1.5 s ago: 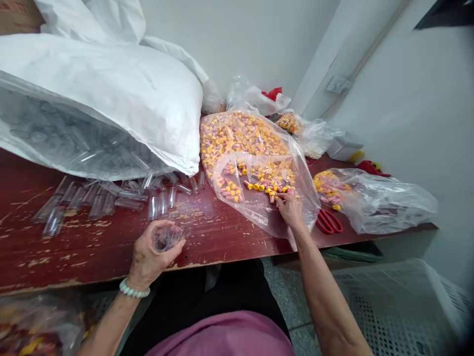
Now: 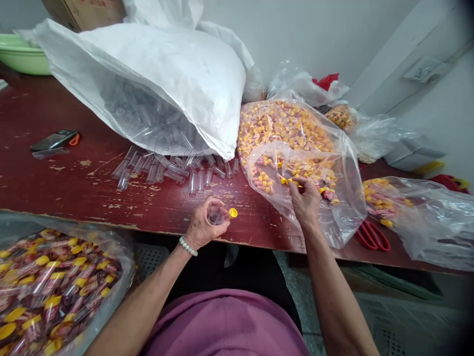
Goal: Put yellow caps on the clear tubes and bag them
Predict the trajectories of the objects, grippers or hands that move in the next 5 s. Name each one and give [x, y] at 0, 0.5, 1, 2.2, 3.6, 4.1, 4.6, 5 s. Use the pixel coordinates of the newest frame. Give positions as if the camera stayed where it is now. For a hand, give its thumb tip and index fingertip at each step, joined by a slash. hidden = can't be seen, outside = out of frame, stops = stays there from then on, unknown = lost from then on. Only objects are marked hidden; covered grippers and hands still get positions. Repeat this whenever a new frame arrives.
yellow cap with pink stem: [285, 181] [226, 209] [227, 209] [228, 213] stops
yellow cap with pink stem: hidden hidden hidden [242, 191] [225, 206] stops
yellow cap with pink stem: hidden hidden hidden hidden [284, 179] [216, 217] stops
right hand: [288, 183]/[288, 181] [226, 218]/[224, 212] [226, 222]/[223, 215] [248, 195]/[247, 193] [284, 179]/[283, 172] [215, 225]/[216, 217] [286, 183]/[282, 180] [285, 177]/[283, 175]

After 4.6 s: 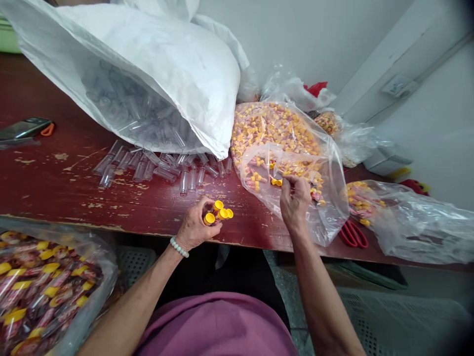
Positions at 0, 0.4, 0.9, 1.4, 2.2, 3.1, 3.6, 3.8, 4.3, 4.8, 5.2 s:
first bunch of clear tubes: [213, 213] [213, 215] [209, 215] [209, 214] [201, 225] outside hidden hidden hidden hidden hidden
second bunch of clear tubes: hidden hidden hidden hidden hidden hidden [111, 161] [101, 169] [153, 221] [176, 224] [172, 223]
yellow cap with pink stem: hidden [278, 179] [207, 209] [206, 206] hidden hidden hidden hidden hidden hidden hidden
left hand: [219, 223]/[216, 209] [218, 223]/[215, 209] [218, 223]/[215, 211] [219, 221]/[216, 210] [214, 242]/[208, 225] outside [116, 178]/[106, 161] [99, 184]/[101, 167] [165, 232]/[174, 215] [170, 231]/[176, 208] [186, 219]/[189, 201]
right hand: [277, 185]/[273, 182] [276, 179]/[274, 177] [214, 211]/[204, 195] [214, 223]/[205, 209] [200, 237]/[194, 212] [196, 235]/[189, 223] [200, 227]/[192, 218] [200, 227]/[192, 218] [167, 222]/[157, 204] [181, 228]/[181, 219] [183, 230]/[186, 224]

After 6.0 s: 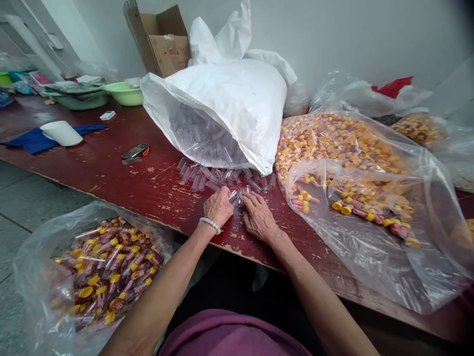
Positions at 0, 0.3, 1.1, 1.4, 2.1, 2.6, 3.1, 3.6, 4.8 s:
second bunch of clear tubes: [233, 198] [235, 202] [212, 200] [226, 207] [252, 210] [260, 211] [262, 218] [258, 217] [255, 215]
left hand: [229, 204]/[229, 195] [228, 208]/[225, 198] [223, 207]/[214, 197] [234, 212]/[226, 195] [264, 220]/[256, 199] [266, 223]/[265, 203] [269, 228]/[270, 206] [270, 228]/[268, 210] [266, 225]/[262, 209]
right hand: [245, 213]/[238, 197] [251, 212]/[243, 202] [236, 203]/[231, 200] [233, 210]/[233, 201] [247, 213]/[264, 191] [260, 218]/[268, 196] [276, 207]/[270, 201] [270, 208]/[271, 198] [319, 203]/[327, 193]

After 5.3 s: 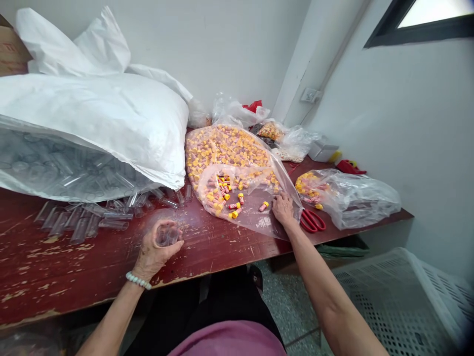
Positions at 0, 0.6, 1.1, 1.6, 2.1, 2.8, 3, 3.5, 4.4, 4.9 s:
yellow cap with pink stem: hidden hidden [243, 201] [179, 229] [184, 231] [178, 223] [185, 227] [186, 225] [188, 227] [189, 228]
yellow cap with pink stem: hidden hidden hidden hidden hidden [241, 209] [227, 200] [174, 234] [181, 234] [181, 234]
yellow cap with pink stem: hidden hidden hidden hidden hidden hidden hidden hidden [215, 204] [175, 226]
right hand: [276, 199]/[274, 197] [264, 211]/[254, 203] [244, 206]/[241, 200] [187, 228]/[171, 222] [201, 234]/[182, 228] [237, 210]/[240, 210] [225, 204]/[225, 202] [175, 241]/[175, 237] [217, 209]/[213, 202] [185, 221]/[174, 217]

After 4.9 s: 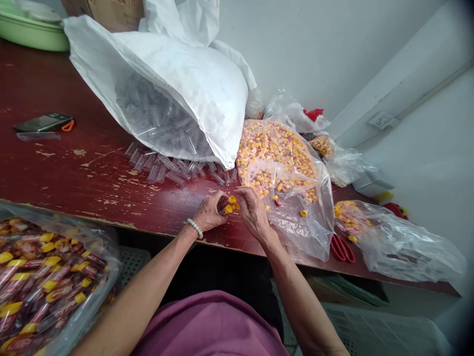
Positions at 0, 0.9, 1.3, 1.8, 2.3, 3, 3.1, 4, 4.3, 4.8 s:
second bunch of clear tubes: [224, 205] [226, 206] [225, 206] [227, 208] [225, 207] [227, 206] [227, 207] [226, 203] [220, 218] [175, 237]
yellow cap with pink stem: hidden [284, 195] [231, 194] [224, 203] [223, 202] [224, 201] [224, 202] hidden hidden hidden
yellow cap with pink stem: hidden hidden hidden hidden hidden [296, 203] [256, 205] [221, 204] hidden hidden
left hand: [226, 215]/[230, 201] [225, 214]/[229, 202] [227, 212]/[228, 204] [230, 213]/[229, 201] [231, 213]/[230, 202] [228, 213]/[230, 201] [228, 213]/[230, 202] [230, 215]/[229, 200] [230, 236]/[228, 220] [187, 252]/[180, 235]
right hand: [242, 199]/[233, 192] [284, 194]/[284, 193] [230, 200]/[229, 197] [235, 205]/[232, 197] [237, 208]/[237, 198] [286, 202]/[287, 194] [257, 206]/[252, 199] [237, 220]/[239, 194] [216, 235]/[217, 210] [184, 253]/[183, 220]

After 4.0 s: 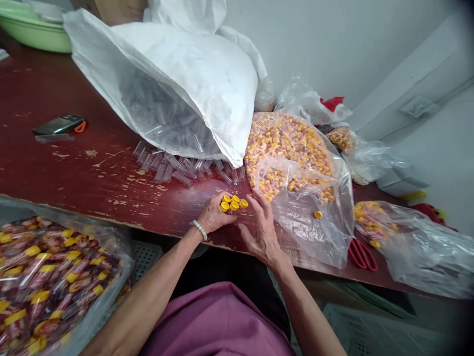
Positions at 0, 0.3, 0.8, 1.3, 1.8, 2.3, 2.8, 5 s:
second bunch of clear tubes: [230, 205] [223, 223] [176, 244] hidden hidden hidden hidden hidden
third bunch of clear tubes: hidden hidden hidden hidden [180, 188] [173, 180] [177, 186] [195, 190]
left hand: [234, 218]/[233, 202] [234, 242]/[231, 225] [188, 260]/[182, 241] unknown
right hand: [241, 225]/[243, 197] [219, 240]/[220, 215] [186, 259]/[184, 226] [205, 245]/[198, 229] [192, 199]/[189, 187] [179, 188]/[178, 176] [181, 191]/[183, 186] [192, 193]/[196, 185]

